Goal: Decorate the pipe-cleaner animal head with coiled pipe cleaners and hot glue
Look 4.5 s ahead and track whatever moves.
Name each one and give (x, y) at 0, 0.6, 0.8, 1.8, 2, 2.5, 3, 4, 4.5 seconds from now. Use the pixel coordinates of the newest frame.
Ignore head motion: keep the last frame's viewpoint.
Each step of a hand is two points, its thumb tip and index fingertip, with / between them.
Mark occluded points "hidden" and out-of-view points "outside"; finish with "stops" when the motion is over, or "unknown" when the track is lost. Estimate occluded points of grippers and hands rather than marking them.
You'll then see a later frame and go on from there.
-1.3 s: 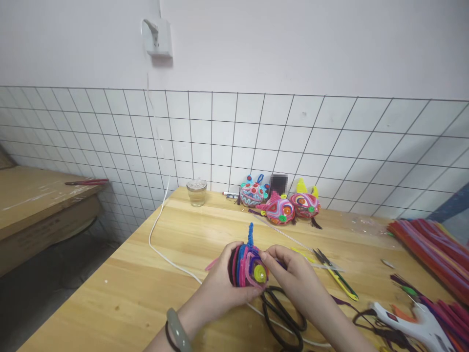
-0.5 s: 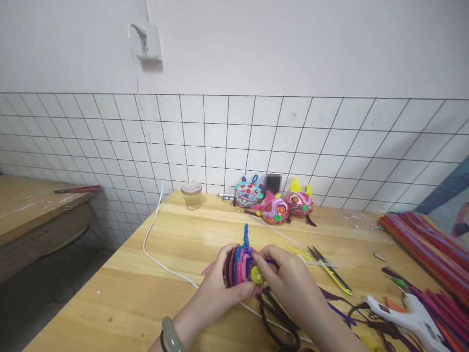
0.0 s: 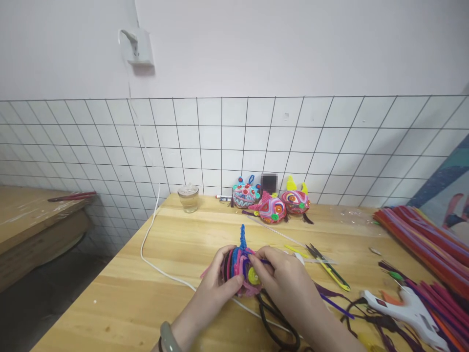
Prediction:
left hand: (243, 274)/(239, 250) (241, 270)/(237, 248) (241, 270)/(236, 248) (240, 267)/(233, 245) (240, 267)/(234, 246) (239, 267)/(234, 246) (236, 264)/(239, 249) (242, 276)/(238, 250) (240, 275)/(236, 249)

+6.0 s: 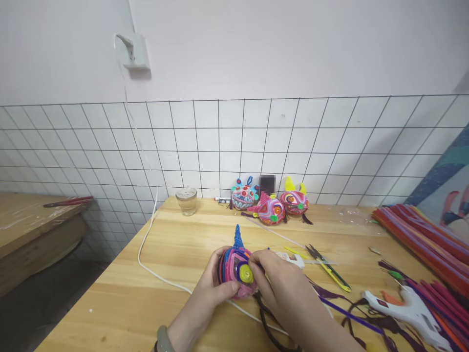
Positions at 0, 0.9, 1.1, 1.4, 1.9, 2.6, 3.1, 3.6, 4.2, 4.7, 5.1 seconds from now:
left hand: (238, 282)/(234, 250) (236, 279)/(236, 252) (238, 280)/(237, 252) (238, 280)/(237, 253) (237, 279)/(236, 253) (236, 277)/(237, 251) (241, 285)/(235, 252) (237, 281)/(234, 251) (235, 276)/(233, 251) (234, 274)/(232, 249) (234, 272)/(232, 248)
right hand: (254, 265)/(249, 269) (253, 264)/(248, 265) (253, 264)/(246, 267) (255, 271)/(245, 270) (260, 271)/(246, 269) (263, 271)/(247, 267) (260, 276)/(246, 273) (258, 273)/(243, 267) (262, 273)/(240, 262) (263, 272)/(238, 257) (264, 272)/(237, 256)

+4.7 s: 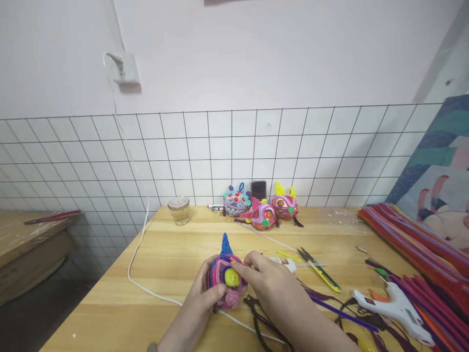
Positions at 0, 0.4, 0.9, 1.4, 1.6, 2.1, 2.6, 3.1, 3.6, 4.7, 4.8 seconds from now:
pipe-cleaner animal head with blue ears: (226, 278) (225, 277) (224, 277) (224, 277) (223, 276) (214, 266) (215, 266) (226, 278) stops
purple pipe cleaner: (228, 266) (227, 265) (226, 262) (225, 261) (225, 260) (224, 250) (225, 250) (234, 264) (232, 269) (234, 267) (238, 263)
left hand: (225, 283)/(224, 258) (224, 281)/(223, 256) (224, 279)/(222, 256) (223, 278)/(224, 256) (221, 277)/(223, 256) (203, 266)/(211, 244) (204, 268)/(213, 247) (222, 288)/(223, 256) (226, 291)/(223, 258) stops
right hand: (255, 278)/(229, 265) (256, 278)/(229, 264) (258, 278)/(230, 260) (258, 280)/(230, 260) (256, 277)/(230, 258) (249, 272)/(234, 250) (249, 272)/(236, 251) (249, 274)/(235, 261) (250, 281)/(234, 272) (252, 278)/(239, 274) (254, 271)/(241, 269)

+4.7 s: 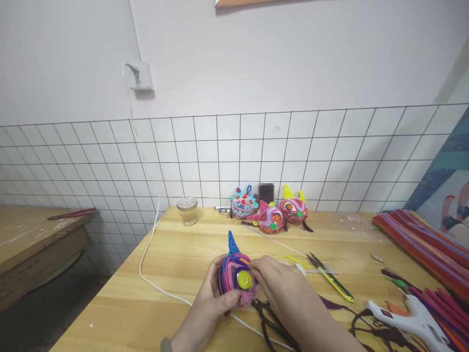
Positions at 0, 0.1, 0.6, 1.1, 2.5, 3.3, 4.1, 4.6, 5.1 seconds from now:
pipe-cleaner animal head with blue ears: (237, 278) (236, 276) (219, 261) (208, 257) (203, 251) (206, 252) (207, 255) stops
purple pipe cleaner: (243, 268) (247, 264) (230, 339) outside stops
white hot glue gun with long glue stick: (300, 270) (300, 270) (300, 270) (300, 270) (290, 274) (289, 264) (261, 254) (259, 257) (258, 259)
left hand: (236, 292)/(232, 258) (235, 292)/(231, 257) (219, 270)/(214, 247) (210, 260)/(206, 243) (204, 253)/(200, 245) (206, 254)/(204, 244) (216, 260)/(202, 242) stops
right hand: (260, 280)/(247, 276) (263, 273)/(249, 271) (255, 327)/(248, 336) (268, 302)/(266, 318) (295, 288)/(302, 292) (286, 265)/(295, 277) (267, 274)/(266, 281) unknown

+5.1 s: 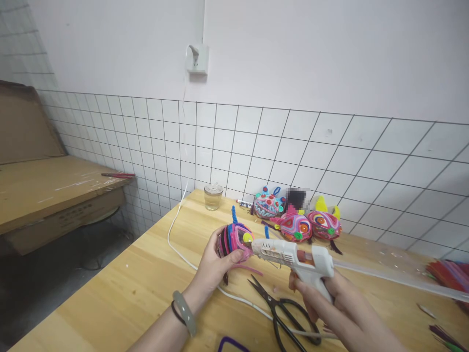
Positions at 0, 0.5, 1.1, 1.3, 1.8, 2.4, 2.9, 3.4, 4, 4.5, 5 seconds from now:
white hot glue gun with long glue stick: (298, 259) (299, 259) (301, 258) (301, 256) (302, 255) (303, 255) (302, 257) (303, 256) (304, 255) stops
left hand: (242, 250)/(231, 228) (241, 251)/(231, 228) (242, 253)/(232, 228) (245, 253)/(233, 228) (245, 254)/(232, 227) (245, 255)/(231, 227) (245, 253)/(231, 227) (245, 254)/(231, 227) (245, 255)/(232, 228) (243, 252)/(230, 227) (230, 237)/(220, 223)
right hand: (298, 282)/(294, 276) (298, 280)/(299, 287) (302, 278)/(306, 296) (301, 278)/(303, 291) unknown

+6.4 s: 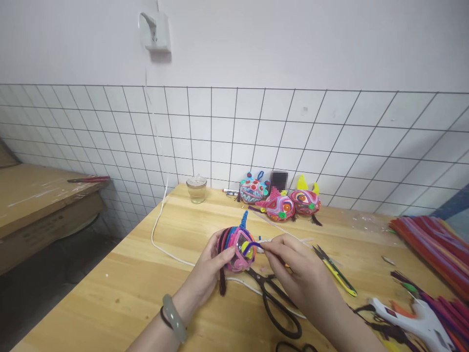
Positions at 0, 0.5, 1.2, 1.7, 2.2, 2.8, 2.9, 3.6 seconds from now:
left hand: (234, 245)/(234, 232) (238, 248)/(236, 233) (243, 259)/(236, 235) stops
right hand: (268, 253)/(257, 249) (265, 254)/(252, 247) (264, 257)/(250, 250) (261, 257)/(248, 251) (261, 259)/(248, 254) (260, 260)/(248, 257) (260, 259)/(247, 257) (260, 259)/(252, 268)

